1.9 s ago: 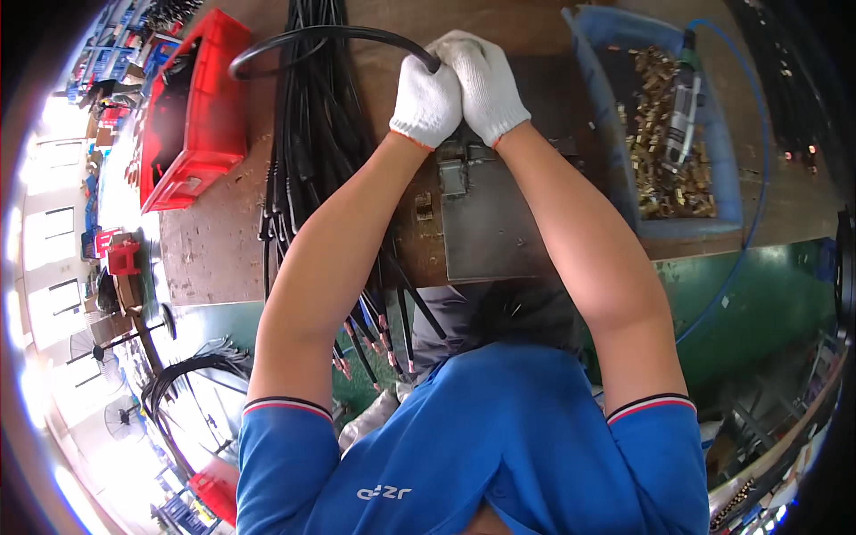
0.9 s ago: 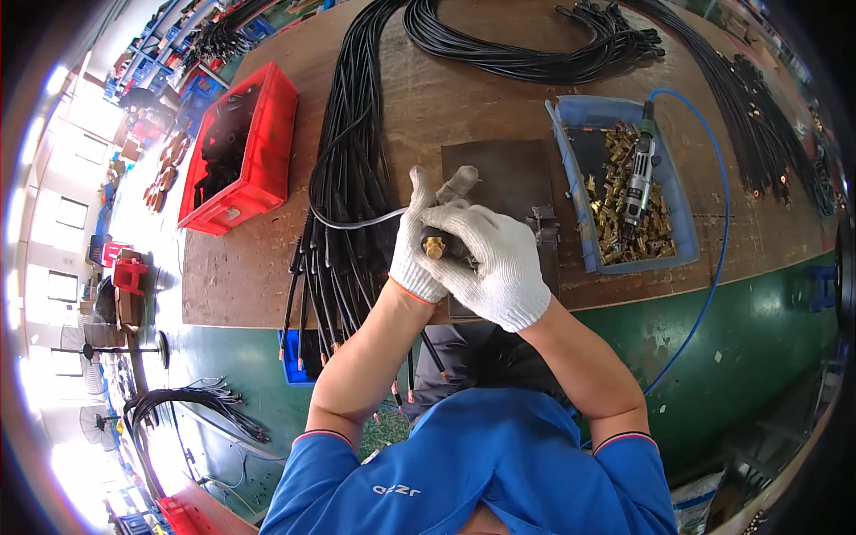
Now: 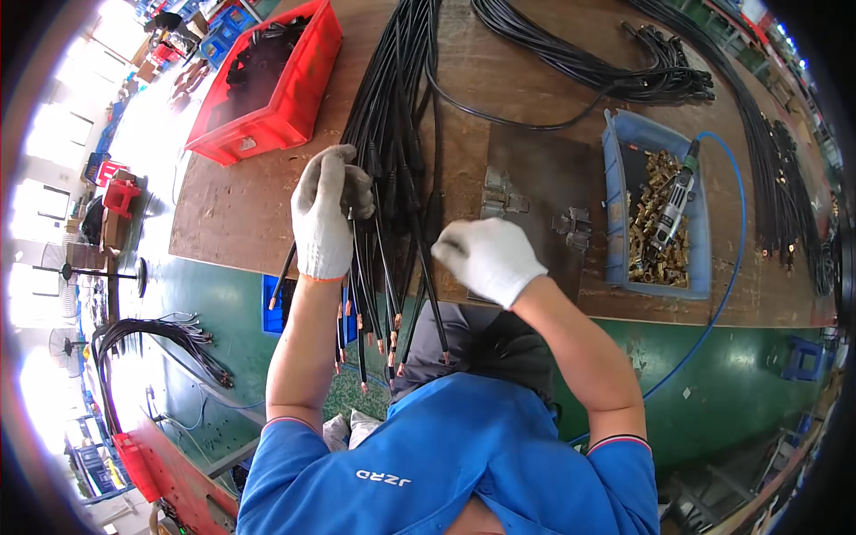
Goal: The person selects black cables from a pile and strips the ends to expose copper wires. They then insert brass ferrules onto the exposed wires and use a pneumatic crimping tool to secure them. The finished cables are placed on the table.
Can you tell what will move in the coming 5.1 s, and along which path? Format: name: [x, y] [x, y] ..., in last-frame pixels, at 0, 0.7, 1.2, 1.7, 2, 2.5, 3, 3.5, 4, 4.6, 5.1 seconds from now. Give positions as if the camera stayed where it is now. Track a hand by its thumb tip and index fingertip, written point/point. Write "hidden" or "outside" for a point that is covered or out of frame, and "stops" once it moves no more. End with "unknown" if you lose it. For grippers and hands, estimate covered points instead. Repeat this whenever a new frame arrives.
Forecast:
black cable with rubber sleeve: [428, 274] [434, 244] [446, 218] [469, 225] [477, 220] [479, 211] [490, 196] [494, 194] [495, 199] [493, 202] [376, 203]
brass ferrule connector: hidden hidden hidden hidden hidden hidden [576, 188] [536, 192] [532, 192] [513, 200] [507, 196]
left hand: [328, 153]/[353, 151] [413, 249]/[430, 221] [436, 227]/[448, 209] [459, 231]/[471, 217] [470, 227]/[484, 213] [469, 220]/[490, 202] [475, 203]/[502, 179] [472, 204]/[503, 177] [475, 206]/[504, 177] [485, 209]/[491, 193] [485, 205]/[487, 191]
right hand: [434, 249]/[454, 250] [444, 261]/[459, 254] [461, 237]/[480, 232] [545, 244]/[549, 247] [634, 201]/[631, 179] [628, 174]/[629, 168] [576, 200]/[568, 178] [557, 185]/[533, 181] [551, 185]/[528, 183] [524, 193]/[516, 192] [519, 190]/[510, 194]

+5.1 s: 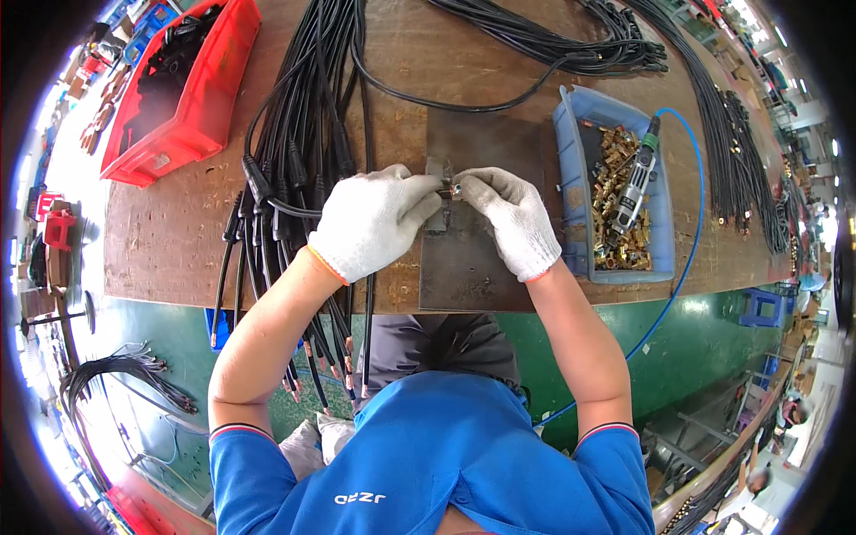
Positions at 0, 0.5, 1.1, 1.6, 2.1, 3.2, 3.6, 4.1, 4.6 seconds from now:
black cable with rubber sleeve: [305, 213] [287, 201] [290, 203] [298, 202] [300, 193] [294, 199] [293, 199] [292, 198] [286, 194]
brass ferrule connector: [453, 189] [436, 184] [432, 189] [445, 191] [447, 187] [446, 190] [442, 191] [443, 192] [437, 186]
pneumatic tool with blue hose: [637, 183] [637, 183] [637, 183] [637, 183] [649, 185] [497, 120] [465, 121] [474, 127] [608, 128]
left hand: [429, 203]/[431, 186] [413, 187]/[413, 174] [409, 194]/[408, 183] [415, 193]/[412, 184] [419, 186]/[418, 177] [417, 190]/[418, 179] [413, 189]/[411, 181] [413, 187]/[415, 179] [409, 186]/[408, 173]
right hand: [467, 182]/[456, 185] [450, 181]/[449, 172] [442, 184]/[438, 175] [566, 158]/[574, 142] [642, 171]/[650, 166] [449, 139]/[459, 101] [408, 155]/[415, 125] [413, 147]/[426, 122] [623, 74]/[624, 55]

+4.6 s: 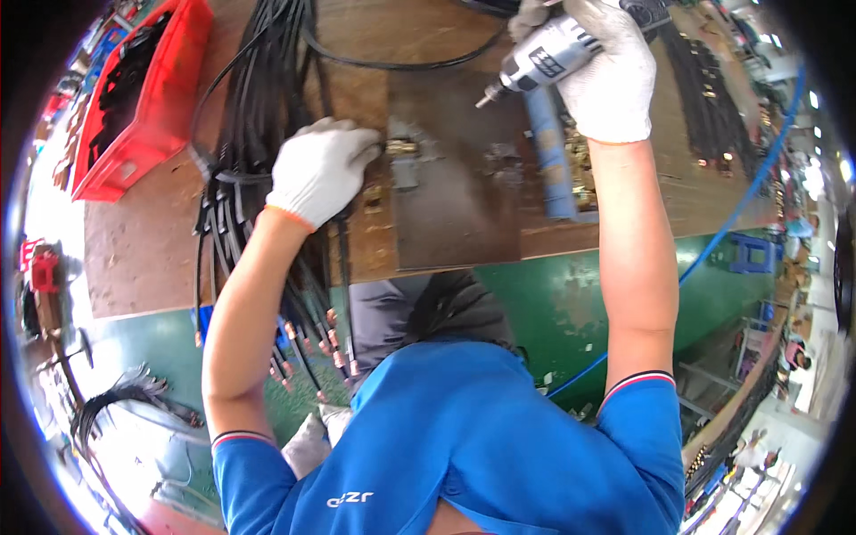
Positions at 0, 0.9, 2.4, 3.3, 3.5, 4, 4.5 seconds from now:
black cable with rubber sleeve: [249, 178] [241, 198] [362, 167] [365, 220] [377, 216] [379, 210] [260, 206]
brass ferrule connector: [401, 147] [408, 160] [442, 162] [390, 218] [402, 212] [404, 206] [403, 201]
pneumatic tool with blue hose: [562, 47] [602, 119] stops
left hand: [371, 150]/[370, 138] [382, 175]/[378, 160] [309, 202]/[312, 151] [362, 236]/[360, 191] [369, 231]/[371, 186] [372, 225]/[376, 185] [359, 220]/[382, 174]
right hand: outside [417, 161]/[405, 152] [453, 169]/[438, 139] [415, 235]/[416, 210] [421, 229]/[419, 208] [418, 219]/[419, 197] [412, 208]/[416, 192]

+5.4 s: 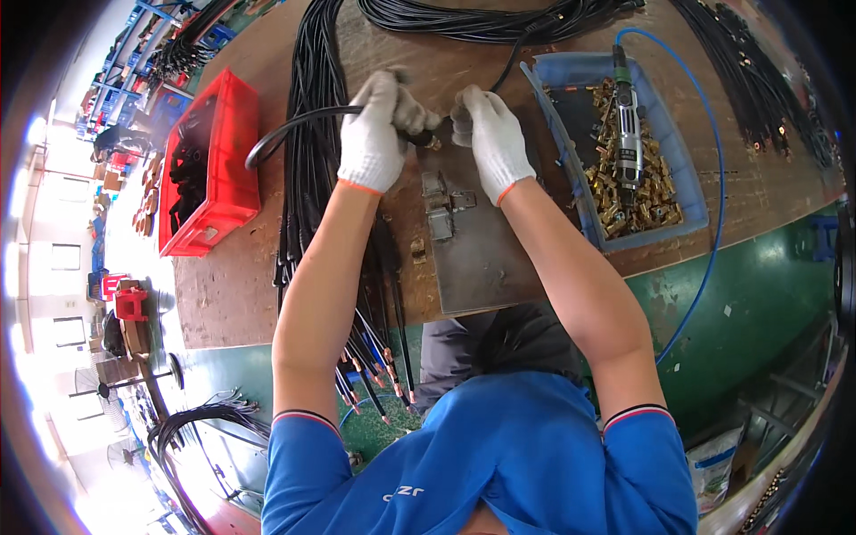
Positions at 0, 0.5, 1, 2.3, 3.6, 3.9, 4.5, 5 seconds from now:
black cable with rubber sleeve: [321, 114] [355, 102] [319, 173] [400, 131] stops
black cable with rubber sleeve: hidden hidden hidden [387, 309] [406, 240] [385, 247] [417, 248] [413, 249]
left hand: [379, 68]/[412, 74] [439, 115]/[454, 113] [354, 119]/[394, 129] [279, 247]/[298, 232] [357, 269]/[358, 247] [344, 273]/[343, 250] [387, 270]/[392, 248] [390, 266]/[392, 249]
right hand: [467, 89]/[450, 101] [430, 97]/[417, 109] [466, 122]/[467, 115] [409, 349]/[415, 338] [440, 279]/[437, 192] [437, 275]/[417, 204] [439, 254]/[448, 247] [430, 259]/[429, 239]

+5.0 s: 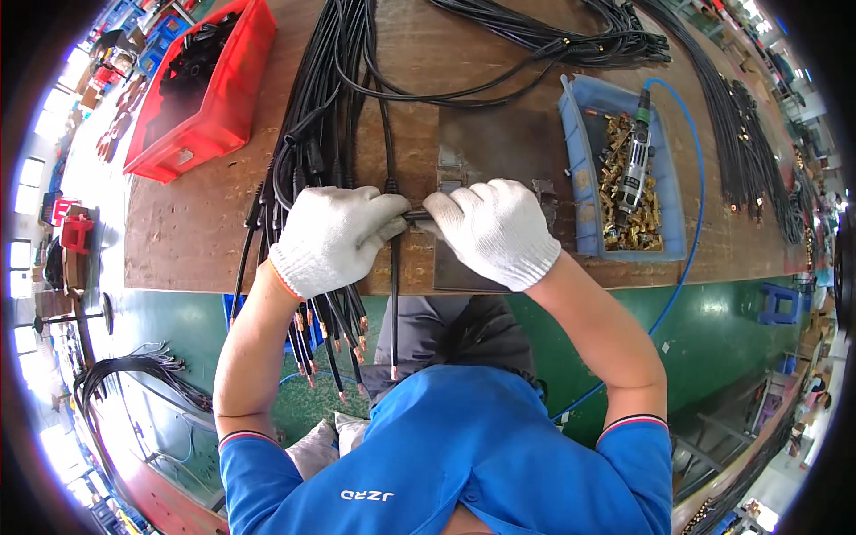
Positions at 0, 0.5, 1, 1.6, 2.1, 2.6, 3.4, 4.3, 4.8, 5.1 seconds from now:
black cable with rubber sleeve: [413, 215] [412, 212] [400, 214] [413, 219] [423, 213] [430, 211] [303, 213] [303, 217] [305, 207] [308, 205]
brass ferrule connector: hidden hidden hidden hidden hidden [622, 200] [479, 184] [469, 190] [456, 183] [455, 176]
left hand: [394, 225]/[401, 208] [386, 221]/[396, 205] [388, 224]/[393, 205] [409, 226]/[416, 211] [417, 224]/[433, 201] [418, 221]/[445, 196] [413, 207]/[448, 173] [415, 214]/[447, 183] [426, 191]/[430, 177] [428, 184]/[431, 170]
right hand: [434, 229]/[441, 207] [483, 208]/[482, 234] [423, 201]/[446, 230] [617, 222]/[618, 207] [615, 234]/[615, 214] [632, 199]/[625, 184] [500, 184]/[483, 167] [483, 189]/[472, 174] [465, 189]/[457, 178] [465, 181]/[455, 171]

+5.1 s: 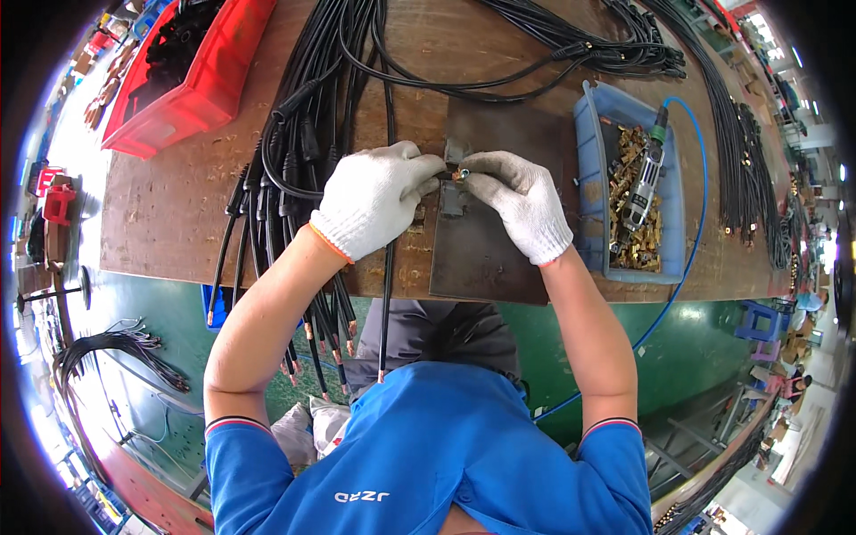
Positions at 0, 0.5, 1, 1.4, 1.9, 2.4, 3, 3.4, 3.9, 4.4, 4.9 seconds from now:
pneumatic tool with blue hose: [647, 178] [647, 178] [647, 178] [647, 178] [647, 178] [653, 170] [631, 137] [544, 107] [493, 98] [504, 109] [626, 125]
right hand: [471, 181]/[461, 168] [466, 176]/[460, 163] [466, 172]/[464, 162] [460, 167]/[462, 159] [511, 155]/[514, 144] [637, 181]/[669, 155] [672, 98]/[655, 72] [513, 95]/[527, 69] [435, 139]/[433, 101] [440, 120]/[452, 84] [654, 74]/[657, 52]

